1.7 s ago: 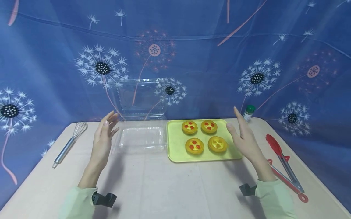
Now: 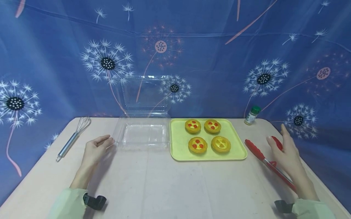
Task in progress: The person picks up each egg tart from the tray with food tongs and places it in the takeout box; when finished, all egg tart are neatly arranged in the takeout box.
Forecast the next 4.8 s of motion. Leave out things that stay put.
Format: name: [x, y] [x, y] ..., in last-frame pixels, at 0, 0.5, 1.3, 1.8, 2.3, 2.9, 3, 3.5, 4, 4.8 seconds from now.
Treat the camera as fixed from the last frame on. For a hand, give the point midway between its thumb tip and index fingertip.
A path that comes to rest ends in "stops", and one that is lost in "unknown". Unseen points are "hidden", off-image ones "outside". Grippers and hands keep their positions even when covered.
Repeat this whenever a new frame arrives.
red-tipped metal food tongs: [277, 165] [277, 165] [284, 166] [283, 165] [275, 154] [263, 138] [260, 137] [246, 133] [240, 130] [234, 130]
right hand: [282, 132] [287, 142] [286, 170] [285, 174] unknown

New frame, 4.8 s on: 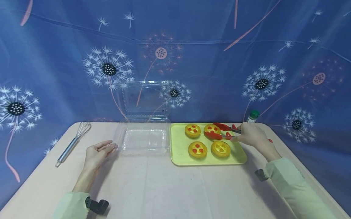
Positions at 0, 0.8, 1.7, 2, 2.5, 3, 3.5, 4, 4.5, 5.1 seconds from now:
red-tipped metal food tongs: [233, 133] [237, 131] [221, 128] [212, 128] [195, 129] [176, 132] [162, 134] [154, 135] [149, 137] [149, 138]
egg tart with red topping: [212, 131] [215, 124] [195, 119] [186, 121] [170, 124] [153, 129] [141, 134] [135, 137] [130, 141] [130, 143]
right hand: [242, 140] [242, 137] [226, 132] [216, 132] [198, 133] [180, 136] [170, 141] [162, 142] [158, 142] [159, 141]

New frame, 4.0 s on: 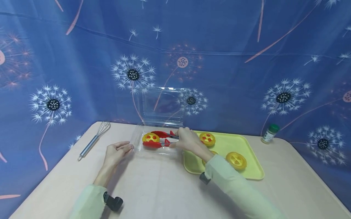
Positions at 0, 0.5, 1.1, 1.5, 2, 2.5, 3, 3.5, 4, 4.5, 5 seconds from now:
red-tipped metal food tongs: [170, 139] [165, 140] [165, 141] [171, 138] [194, 136] [228, 142] [256, 154] [272, 167] [268, 171] [268, 170] [265, 161]
egg tart with red topping: [151, 139] [146, 143] stops
egg tart with yellow topping: [236, 161] [236, 161] [236, 161] [236, 161] [236, 161] [236, 161] [236, 161] [236, 161] [236, 161] [240, 159] [238, 146]
right hand: [178, 147] [174, 146] [174, 146] [176, 143] [198, 138] [234, 143] [263, 158] [279, 171] [277, 174] [277, 175] [272, 164]

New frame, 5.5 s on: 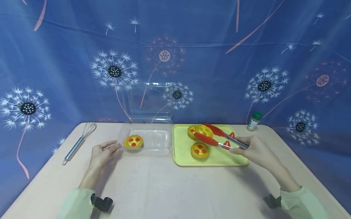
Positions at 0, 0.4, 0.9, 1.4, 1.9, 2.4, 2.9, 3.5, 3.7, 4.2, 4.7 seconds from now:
red-tipped metal food tongs: [230, 144] [216, 140] [196, 136] [179, 135] [172, 135] [167, 135] [167, 134] [174, 131] [178, 130] [193, 131] [216, 132]
egg tart with yellow topping: [204, 133] [191, 130] [171, 129] [156, 130] [153, 133] [149, 133] stops
right hand: [237, 146] [222, 142] [200, 139] [183, 142] [178, 143] [173, 141] [172, 140] [178, 134] [183, 131] [198, 133] [221, 134]

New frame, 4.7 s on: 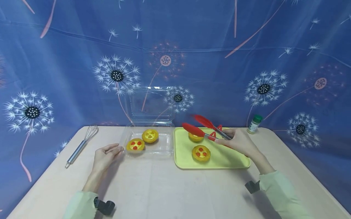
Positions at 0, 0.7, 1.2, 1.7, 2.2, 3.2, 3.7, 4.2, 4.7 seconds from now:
red-tipped metal food tongs: [217, 134] [219, 139] [216, 138] [214, 134] [197, 133] [179, 138] [177, 137] stops
egg tart with red topping: [196, 137] [196, 137] [197, 134] [193, 126] [174, 127] [162, 139] stops
right hand: [222, 136] [226, 146] [222, 146] [219, 137] [202, 136] [187, 145] [184, 144] [182, 144] [182, 142]

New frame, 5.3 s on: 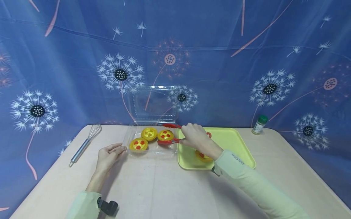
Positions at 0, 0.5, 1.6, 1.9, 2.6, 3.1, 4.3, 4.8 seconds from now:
red-tipped metal food tongs: [180, 134] [184, 134] [232, 157] [231, 161] [231, 156] [213, 145] [180, 144] [179, 142]
egg tart with red topping: [203, 156] [203, 156] [203, 156] [203, 156] [205, 148] [186, 137] [158, 143] [158, 142]
right hand: [187, 141] [190, 139] [238, 160] [236, 164] [237, 159] [219, 148] [185, 150] [187, 150]

